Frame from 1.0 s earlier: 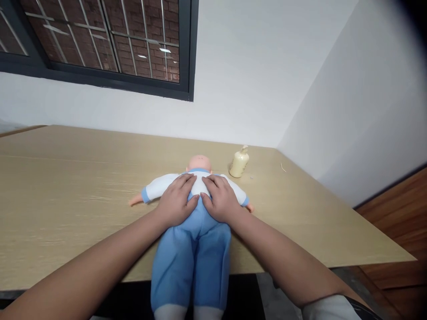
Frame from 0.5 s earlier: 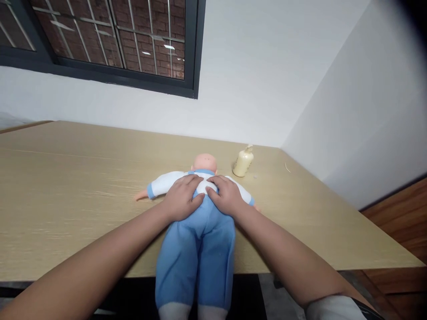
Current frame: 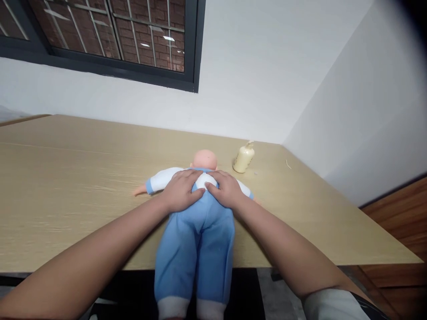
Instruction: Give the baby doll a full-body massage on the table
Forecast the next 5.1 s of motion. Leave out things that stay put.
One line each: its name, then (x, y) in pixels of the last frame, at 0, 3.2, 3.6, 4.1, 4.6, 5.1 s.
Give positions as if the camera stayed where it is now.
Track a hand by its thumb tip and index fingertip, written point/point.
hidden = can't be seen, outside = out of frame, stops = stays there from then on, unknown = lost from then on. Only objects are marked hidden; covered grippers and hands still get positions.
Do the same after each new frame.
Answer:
baby doll in blue and white outfit: (200, 220) (249, 246) (239, 252) (231, 261) (232, 266) (233, 266)
left hand: (204, 189)/(207, 174) (216, 241)/(231, 226) (216, 249)/(237, 220) (213, 244)/(235, 225) (212, 242)/(236, 223) (217, 243)/(237, 227)
right hand: (206, 184)/(205, 175) (220, 224)/(196, 213) (205, 213)/(196, 201) (204, 208)/(200, 204) (202, 205)/(207, 212) (203, 209)/(200, 205)

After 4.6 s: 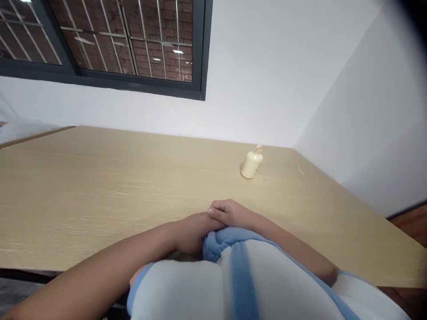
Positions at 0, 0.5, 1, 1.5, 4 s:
right hand: (209, 212)/(214, 220) (209, 216)/(207, 211) (214, 218)/(211, 211) (216, 222)/(209, 213) (215, 210)/(208, 207)

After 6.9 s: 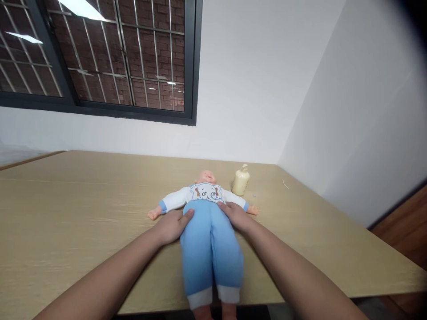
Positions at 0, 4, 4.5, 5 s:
baby doll in blue and white outfit: (208, 226) (203, 237) stops
left hand: (195, 210)/(192, 225) (205, 179)/(203, 178) (201, 180)/(202, 177) (206, 180)/(203, 178)

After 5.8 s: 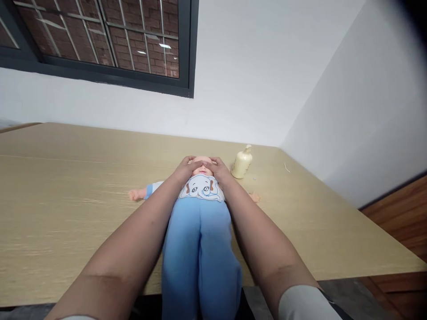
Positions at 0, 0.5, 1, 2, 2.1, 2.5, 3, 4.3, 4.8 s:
left hand: (203, 161)/(198, 159) (198, 163)/(199, 158) (204, 162)/(199, 159) (203, 161)/(199, 160) (201, 161)/(200, 160) (198, 163)/(198, 158) (204, 162)/(199, 159) (200, 169)/(197, 159) (203, 172)/(197, 157)

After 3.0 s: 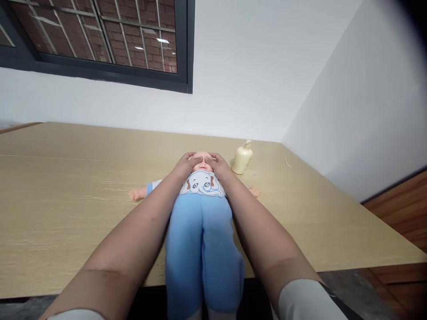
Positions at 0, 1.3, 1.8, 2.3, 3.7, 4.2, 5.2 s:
left hand: (203, 158)/(199, 155) (200, 165)/(196, 155) (202, 168)/(196, 154) (197, 167)/(196, 155) (201, 167)/(196, 155) stops
right hand: (205, 158)/(207, 155) (206, 167)/(208, 153) (203, 169)/(210, 153) (208, 169)/(209, 154) (204, 167)/(214, 154) stops

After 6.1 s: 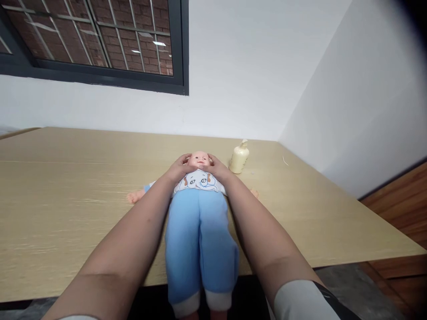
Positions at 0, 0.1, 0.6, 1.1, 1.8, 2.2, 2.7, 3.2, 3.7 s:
left hand: (197, 167)/(194, 156) (199, 168)/(194, 156) (199, 168)/(193, 156) (196, 167)/(194, 156) (199, 168)/(193, 155) (194, 165)/(190, 153) (191, 154)/(187, 152) (214, 143)/(209, 140) (237, 135)/(241, 141)
right hand: (200, 167)/(207, 154) (200, 168)/(208, 154) (201, 170)/(207, 154) (205, 165)/(207, 155) (200, 169)/(207, 154) (205, 168)/(204, 155) (241, 145)/(237, 129) (240, 151)/(240, 134) (237, 152)/(238, 135)

